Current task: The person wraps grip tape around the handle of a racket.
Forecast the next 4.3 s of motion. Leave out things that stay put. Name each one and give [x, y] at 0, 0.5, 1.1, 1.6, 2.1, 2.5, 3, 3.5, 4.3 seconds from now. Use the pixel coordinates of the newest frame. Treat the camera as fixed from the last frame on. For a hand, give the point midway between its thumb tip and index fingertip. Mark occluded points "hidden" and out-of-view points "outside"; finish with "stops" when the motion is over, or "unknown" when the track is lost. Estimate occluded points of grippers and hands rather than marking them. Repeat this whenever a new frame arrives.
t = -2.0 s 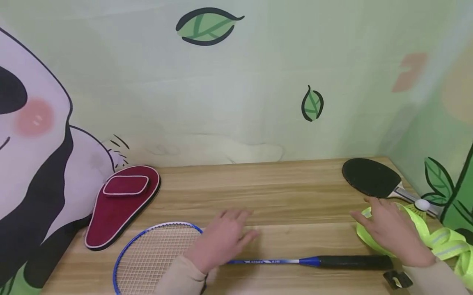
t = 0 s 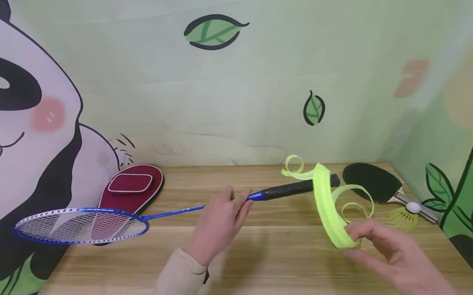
blue badminton racket: [198, 208] [186, 201] [191, 206] [166, 198] [184, 205] [185, 196] [191, 194] [178, 191] [178, 192]
neon yellow grip tape: [329, 213] [310, 230] [351, 205] [343, 208] [351, 206] [305, 224] [299, 213] [289, 226] [283, 221]
left hand: [249, 194] [239, 181] [244, 195] [225, 189] [240, 197] [242, 185] [247, 185] [239, 179] [243, 181]
right hand: [335, 239] [308, 263] [357, 172] [346, 171] [317, 190] [293, 242] [289, 202] [285, 235] [273, 217]

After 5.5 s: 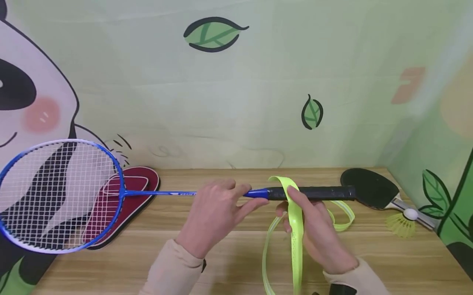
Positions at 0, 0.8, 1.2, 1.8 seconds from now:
blue badminton racket: [185, 193] [195, 169] [190, 183] hidden
neon yellow grip tape: [296, 229] [299, 217] [295, 217] hidden
left hand: [252, 198] [269, 175] [265, 167] unknown
right hand: [277, 185] [291, 169] [283, 170] unknown

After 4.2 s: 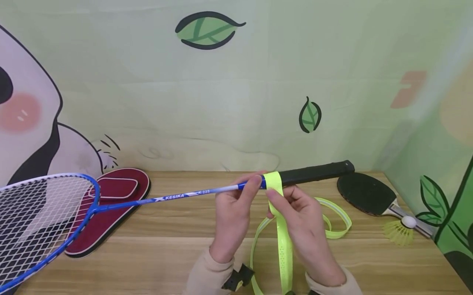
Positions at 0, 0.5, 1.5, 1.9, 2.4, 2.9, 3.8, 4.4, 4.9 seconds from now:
blue badminton racket: [176, 196] [175, 195] [176, 193] [163, 199] [172, 205] [173, 198] [173, 203] [174, 207] [177, 208]
right hand: [265, 191] [267, 178] [270, 185] [267, 191] [264, 191] [265, 186] stops

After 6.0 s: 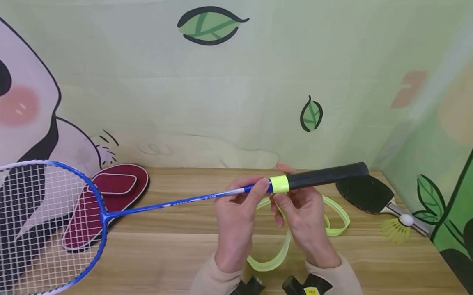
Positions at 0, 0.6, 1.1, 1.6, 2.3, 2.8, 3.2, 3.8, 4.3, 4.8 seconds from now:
blue badminton racket: [182, 202] [186, 195] [186, 198] [179, 201] [180, 198] [175, 193] [173, 194] [174, 193] [179, 185] [179, 185]
right hand: [268, 181] [274, 186] [272, 188] [269, 188] [268, 187] [268, 193] [267, 192] [265, 192] [269, 190] [269, 191]

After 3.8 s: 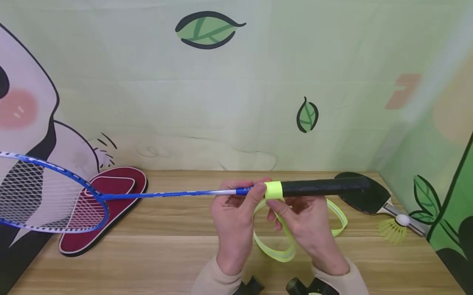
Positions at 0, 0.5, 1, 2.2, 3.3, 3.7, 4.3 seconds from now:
right hand: [263, 193] [266, 191] [267, 192] [269, 185] [268, 192] [267, 192] [272, 182]

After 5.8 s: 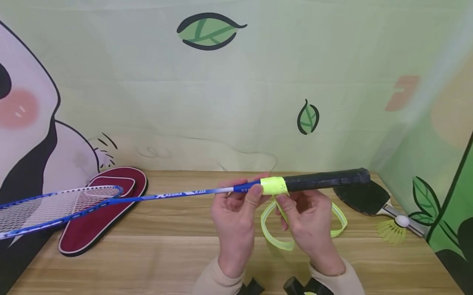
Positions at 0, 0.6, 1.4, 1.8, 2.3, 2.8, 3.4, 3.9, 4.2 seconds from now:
neon yellow grip tape: [280, 208] [280, 204] [277, 208] [278, 201] [277, 200] [280, 196] [281, 198] [277, 197] [277, 197]

